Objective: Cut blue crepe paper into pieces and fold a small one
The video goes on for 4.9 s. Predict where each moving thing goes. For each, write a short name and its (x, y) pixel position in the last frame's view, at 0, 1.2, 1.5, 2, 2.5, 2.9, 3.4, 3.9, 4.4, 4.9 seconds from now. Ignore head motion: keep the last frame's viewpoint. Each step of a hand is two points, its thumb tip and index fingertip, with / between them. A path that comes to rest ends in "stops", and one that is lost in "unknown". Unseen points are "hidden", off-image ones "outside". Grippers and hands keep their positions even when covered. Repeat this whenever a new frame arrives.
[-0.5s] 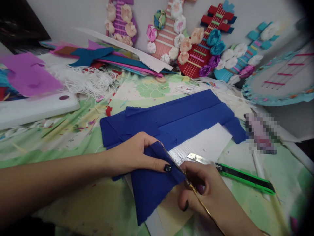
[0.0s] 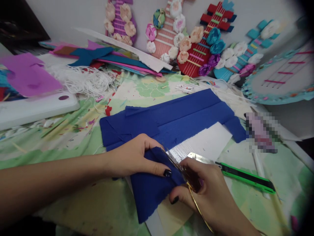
small blue crepe paper piece: (154, 184) (154, 186) (154, 185) (154, 184) (159, 166) (162, 160) (164, 146) (160, 136) (161, 141) (163, 144)
gold-handled scissors: (186, 179) (183, 182) (183, 180) (184, 179) (193, 167) (190, 167) (203, 162) (193, 170) (192, 169) (193, 173)
left hand: (171, 175)/(173, 169) (172, 179)/(179, 174) (172, 179)/(177, 172) (173, 177)/(176, 171) (174, 150)/(171, 155) (169, 136)/(168, 141) (176, 156)/(177, 132) (171, 145)/(172, 128) (173, 144)/(170, 131) (176, 153)/(176, 140)
right hand: (166, 192)/(182, 187) (162, 194)/(178, 188) (161, 192)/(179, 189) (163, 188)/(186, 191) (173, 171)/(179, 174) (171, 173)/(178, 174) (187, 163)/(188, 171) (175, 179)/(185, 182) (174, 173)/(186, 180) (174, 172)/(188, 181)

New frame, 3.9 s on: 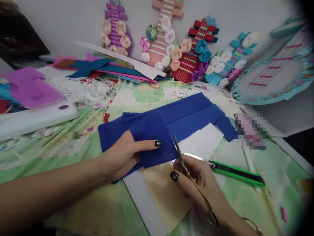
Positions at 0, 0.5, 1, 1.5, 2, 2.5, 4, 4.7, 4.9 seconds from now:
small blue crepe paper piece: (154, 138) (155, 143) (157, 145) (158, 148) (157, 146) (150, 135) (151, 136) (156, 145) (159, 154)
gold-handled scissors: (184, 168) (184, 167) (185, 170) (186, 170) (186, 168) (187, 163) (184, 167) (192, 161) (192, 161)
left hand: (163, 145)/(165, 130) (165, 145)/(163, 134) (168, 152)/(168, 141) (168, 152)/(169, 142) (167, 152)/(168, 139) (160, 138)/(161, 128) (162, 139)/(162, 128) (166, 153)/(167, 136) (163, 146)/(163, 135)
right hand: (168, 177)/(179, 180) (168, 171)/(179, 178) (168, 170)/(182, 178) (165, 171)/(181, 179) (166, 170)/(180, 179) (175, 170)/(179, 175) (170, 175)/(180, 181) (175, 161)/(175, 164) (177, 166)/(178, 168)

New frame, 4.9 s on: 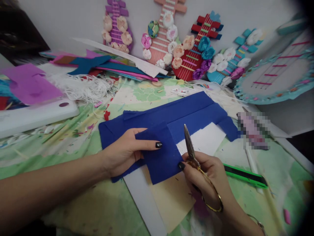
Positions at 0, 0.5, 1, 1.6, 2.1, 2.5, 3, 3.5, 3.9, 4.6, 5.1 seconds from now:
small blue crepe paper piece: (161, 153) (155, 162) (157, 163) (157, 163) (158, 163) (159, 168) (158, 170) (158, 168) (156, 169) (156, 171) (157, 177)
gold-handled scissors: (194, 161) (190, 166) (187, 176) (184, 171) (184, 166) (183, 167) (182, 168) (182, 167) (182, 168) (182, 167) (181, 171)
left hand: (165, 145)/(165, 134) (164, 154)/(163, 148) (165, 154)/(166, 148) (167, 154)/(166, 150) (168, 155)/(168, 151) (166, 160)/(168, 155) (168, 161)/(169, 157) (169, 161)/(170, 157) (169, 160)/(169, 156) (170, 161)/(169, 165) (169, 170)/(169, 175)
right hand: (178, 165)/(179, 168) (177, 171)/(181, 177) (170, 177)/(182, 180) (172, 172)/(183, 177) (173, 170)/(181, 165) (167, 176)/(181, 168) (166, 178)/(182, 172) (166, 180)/(184, 175) (168, 173)/(188, 178) (164, 183)/(184, 177) (163, 185)/(181, 180)

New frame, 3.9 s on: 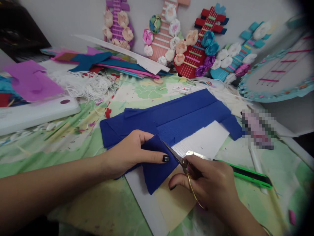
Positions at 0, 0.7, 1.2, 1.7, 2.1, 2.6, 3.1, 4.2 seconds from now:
small blue crepe paper piece: (158, 167) (158, 170) (159, 176) (158, 178) (157, 179) (158, 176) (160, 158) (158, 162)
gold-handled scissors: (185, 167) (185, 166) (183, 170) (182, 171) (182, 170) (187, 166) (197, 168) (189, 172)
left hand: (172, 159)/(171, 154) (173, 159)/(171, 163) (171, 169)/(171, 173) (172, 168)/(172, 176) (173, 168)/(171, 176) (172, 165)/(171, 172) (166, 140)/(164, 144) (165, 137)/(162, 141)
right hand: (170, 172)/(190, 177) (166, 181)/(186, 175) (165, 184)/(183, 179) (164, 184)/(185, 181) (164, 183)/(185, 180) (169, 176)/(188, 179) (178, 169)/(180, 166) (171, 180)/(182, 185)

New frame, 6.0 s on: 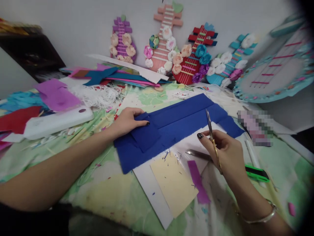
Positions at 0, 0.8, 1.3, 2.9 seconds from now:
small blue crepe paper piece: (145, 134) (143, 126) (141, 121) (138, 124)
gold-handled scissors: (213, 140) (204, 132) (196, 134) (192, 135)
left hand: (150, 122)/(148, 119) (143, 112)/(142, 108) (142, 110)/(142, 104) (139, 118)/(137, 116)
right hand: (198, 136)/(201, 139) (202, 135)/(204, 133) (195, 140)/(197, 134) (191, 142)/(193, 136)

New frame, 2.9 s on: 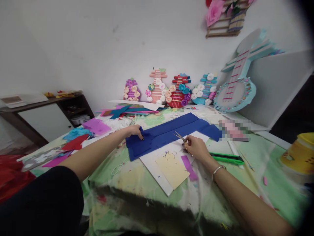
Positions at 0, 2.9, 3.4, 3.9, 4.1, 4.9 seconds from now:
small blue crepe paper piece: (145, 138) (160, 119) stops
gold-handled scissors: (184, 141) (233, 182) stops
large blue crepe paper sheet: (169, 133) (139, 129) (138, 137) (136, 139) (141, 136) (136, 135)
green utility knife: (223, 158) (253, 156) (249, 156) (243, 156) stops
left hand: (146, 134)/(144, 133) (138, 121)/(137, 120) (136, 125)/(134, 127) unknown
right hand: (184, 145)/(185, 141) (263, 161)/(261, 167) (228, 155)/(220, 142) (203, 151)/(198, 153) (201, 147)/(197, 147) (186, 131)/(188, 124)

